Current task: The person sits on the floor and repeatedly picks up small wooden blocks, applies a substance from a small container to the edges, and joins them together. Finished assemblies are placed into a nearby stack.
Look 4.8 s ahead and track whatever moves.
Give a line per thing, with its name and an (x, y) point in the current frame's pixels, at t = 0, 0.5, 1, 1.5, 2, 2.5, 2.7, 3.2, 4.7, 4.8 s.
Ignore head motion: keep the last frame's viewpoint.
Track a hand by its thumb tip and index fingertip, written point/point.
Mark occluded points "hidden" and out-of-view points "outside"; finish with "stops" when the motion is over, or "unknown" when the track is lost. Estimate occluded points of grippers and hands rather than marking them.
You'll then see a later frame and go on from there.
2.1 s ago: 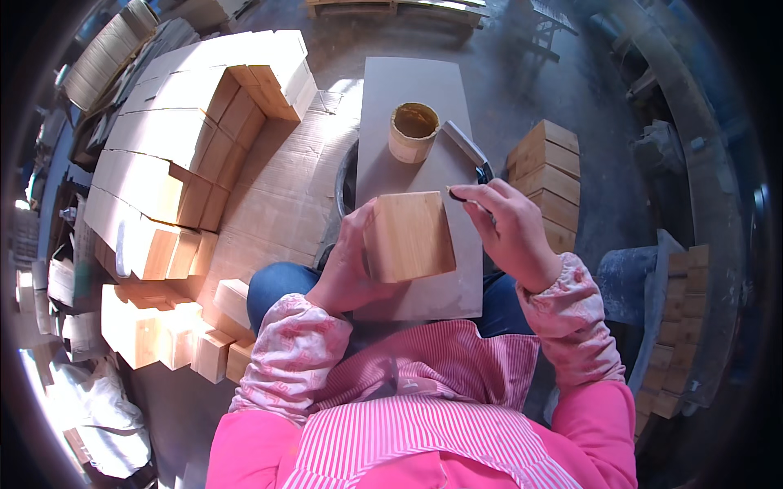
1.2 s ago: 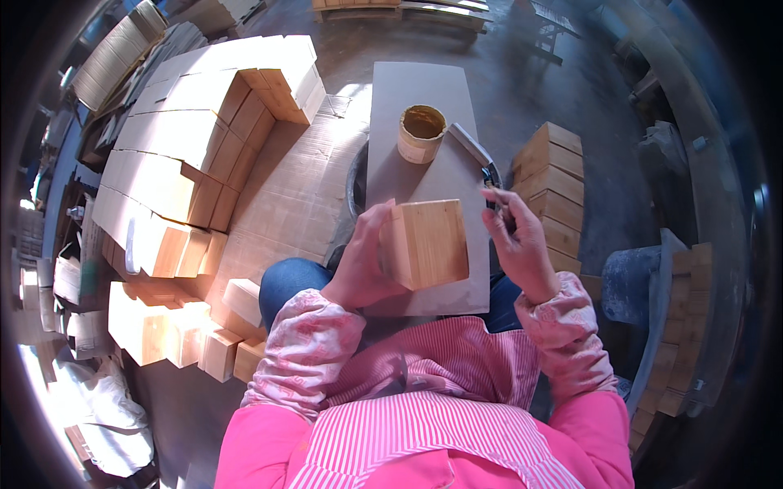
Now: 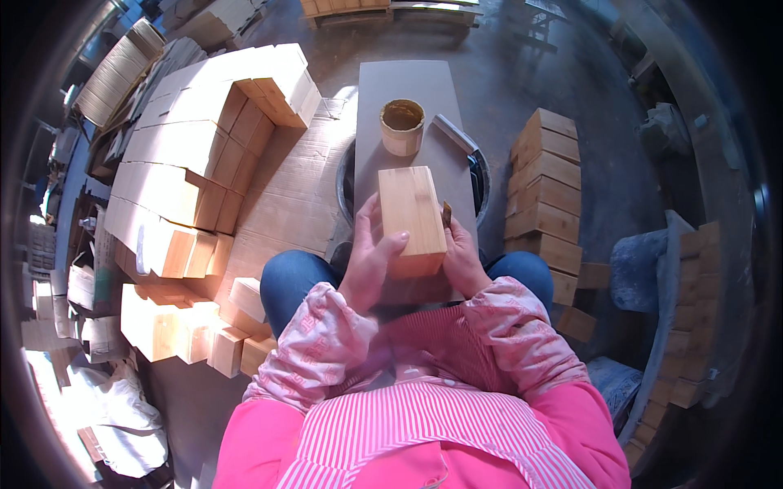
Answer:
wooden box: (411, 220) (397, 203) stops
small metal scraper blade: (447, 215) (449, 229) (426, 232) (415, 266) (425, 226) (452, 210) (425, 206) (424, 208) (422, 230) (426, 219)
left hand: (398, 233)/(384, 198) (375, 224)/(371, 185) (378, 222)/(373, 183) (378, 220)/(374, 182) (378, 222)/(373, 183) (378, 213)/(376, 181) (378, 204)/(376, 175) (376, 202)/(367, 176) (370, 204)/(373, 180) (370, 204)/(374, 180)
right hand: (438, 220)/(427, 202) (453, 241)/(443, 223) (441, 247)/(422, 228) (433, 274)/(415, 263) (440, 238)/(430, 225) (461, 222)/(452, 208) (447, 212)/(433, 199) (443, 218)/(429, 207) (434, 230)/(427, 234) (434, 216)/(429, 213)

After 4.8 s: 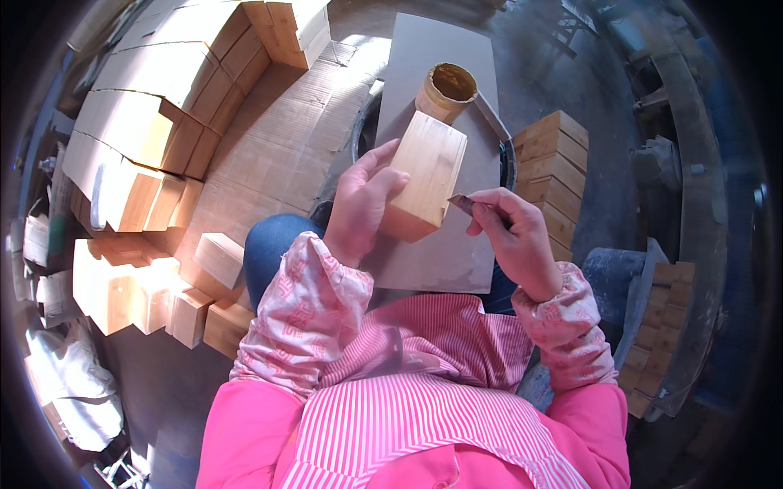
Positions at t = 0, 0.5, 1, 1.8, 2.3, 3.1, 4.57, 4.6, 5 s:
small metal scraper blade: (462, 204) (447, 209) (482, 147) (451, 89) (479, 139) (450, 91) (458, 186) (458, 188) (464, 174)
right hand: (473, 204)/(465, 198) (477, 212)/(450, 205) (496, 157)/(485, 146) (458, 88)/(462, 95) (492, 139)/(496, 142) (460, 89)/(455, 94) (476, 193)/(468, 180) (477, 197)/(468, 184) (484, 181)/(469, 169)

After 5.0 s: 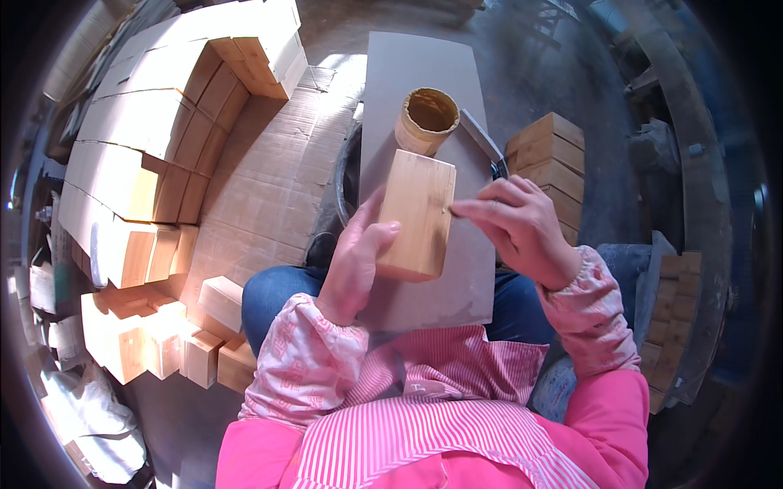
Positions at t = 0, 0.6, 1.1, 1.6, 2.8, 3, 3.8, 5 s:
small metal scraper blade: (454, 211) (469, 144) (434, 114) (473, 136) (461, 170) (451, 180) (451, 185) (460, 164)
right hand: (476, 215)/(458, 206) (487, 155)/(475, 147) (438, 121)/(443, 121) (485, 143)/(486, 147) (475, 183)/(460, 170) (476, 190)/(459, 178) (470, 199)/(457, 190) (475, 176)/(462, 165)

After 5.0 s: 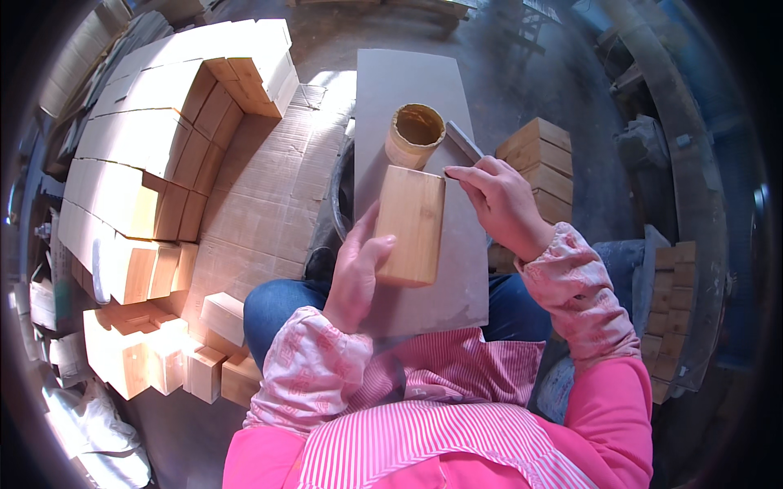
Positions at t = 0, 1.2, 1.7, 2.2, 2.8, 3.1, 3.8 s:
wooden box: (409, 226) (412, 225) (441, 228) (437, 232) (425, 232) (425, 232) (401, 235)
small metal scraper blade: (449, 174) (457, 171) (467, 176) (466, 187) (459, 190) (461, 189) (458, 197)
left hand: (386, 237)/(384, 207) (388, 239)/(384, 206) (425, 286)/(407, 201) (425, 286)/(411, 202) (421, 285)/(398, 209) (425, 290)/(388, 193) (348, 213)/(391, 210)
right hand: (464, 184)/(451, 174) (467, 179)/(459, 169) (463, 192)/(451, 178) (465, 194)/(446, 192) (454, 201)/(438, 197) (453, 201)/(439, 197) (445, 206)/(430, 203)

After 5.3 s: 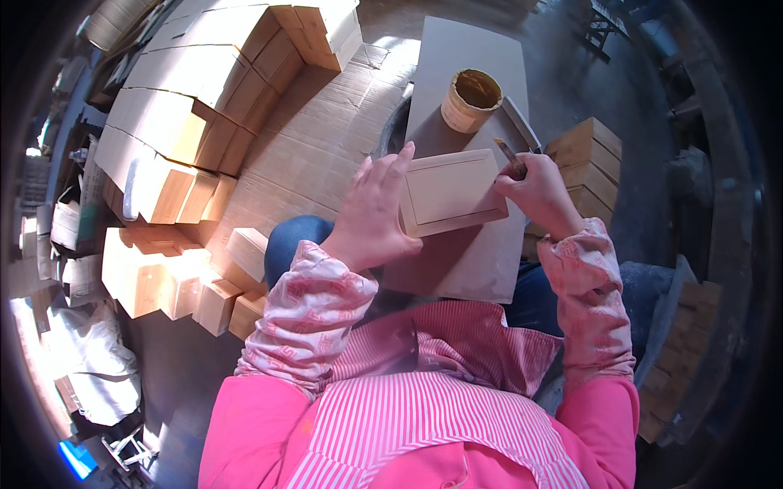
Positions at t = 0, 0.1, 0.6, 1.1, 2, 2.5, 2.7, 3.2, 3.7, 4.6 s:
wooden box: (453, 192) (453, 192) (454, 192) (511, 217) (521, 349) (506, 302) (507, 307) hidden hidden hidden
small metal scraper blade: (508, 154) (507, 153) (520, 166) hidden hidden hidden hidden (591, 283) (585, 275) (619, 261)
left hand: (417, 238)/(412, 145) (418, 237)/(410, 145) (418, 236)/(415, 151) (482, 247)/(475, 156) (432, 216)/(436, 146) (446, 227)/(460, 172) (522, 269)/(544, 242) (566, 294)/(560, 269) (560, 295)/(553, 268) (376, 106)/(356, 141)
right hand: (502, 182)/(504, 182) (504, 181)/(506, 181) (505, 173)/(504, 178) (515, 258)/(519, 225) (512, 361)/(534, 344) (507, 310)/(511, 302) (533, 331)/(532, 330) (588, 293)/(595, 280) (585, 288)/(586, 276) (609, 266)/(609, 250)

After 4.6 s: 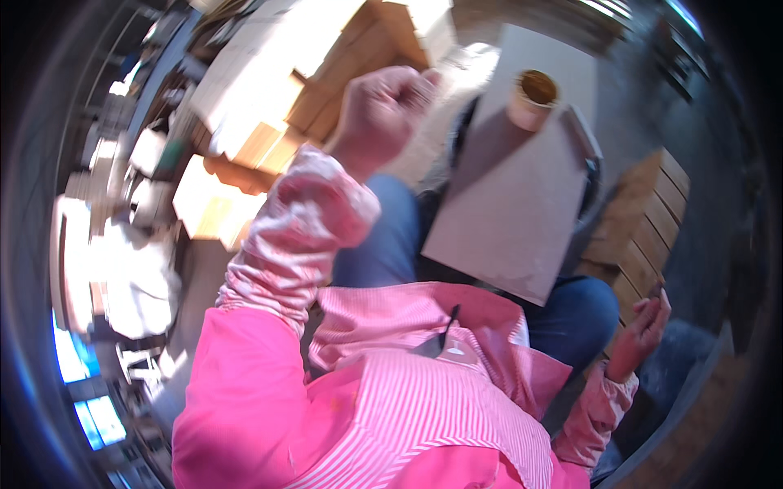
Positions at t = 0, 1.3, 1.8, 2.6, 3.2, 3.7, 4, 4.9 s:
small metal scraper blade: (663, 298) (620, 235) (612, 244) (616, 243) (613, 240) (609, 240) (606, 227) (552, 202)
wooden box: (428, 15) (428, 15) (428, 15) (411, 47) (400, 122) (395, 142) (356, 182) (490, 182)
left hand: (438, 81)/(420, 109) (332, 165)/(322, 159) (414, 15)/outside (381, 44)/(378, 45) (368, 120)/(372, 128) (397, 158)/(383, 117) (357, 186)/(332, 163) (479, 174)/(476, 149)
right hand: (653, 301)/(656, 285) (616, 243)/(611, 233) (610, 250)/(599, 245) (611, 249)/(601, 243) (610, 246)/(600, 241) (607, 243)/(597, 237) (602, 238)/(593, 228) (547, 207)/(535, 196)

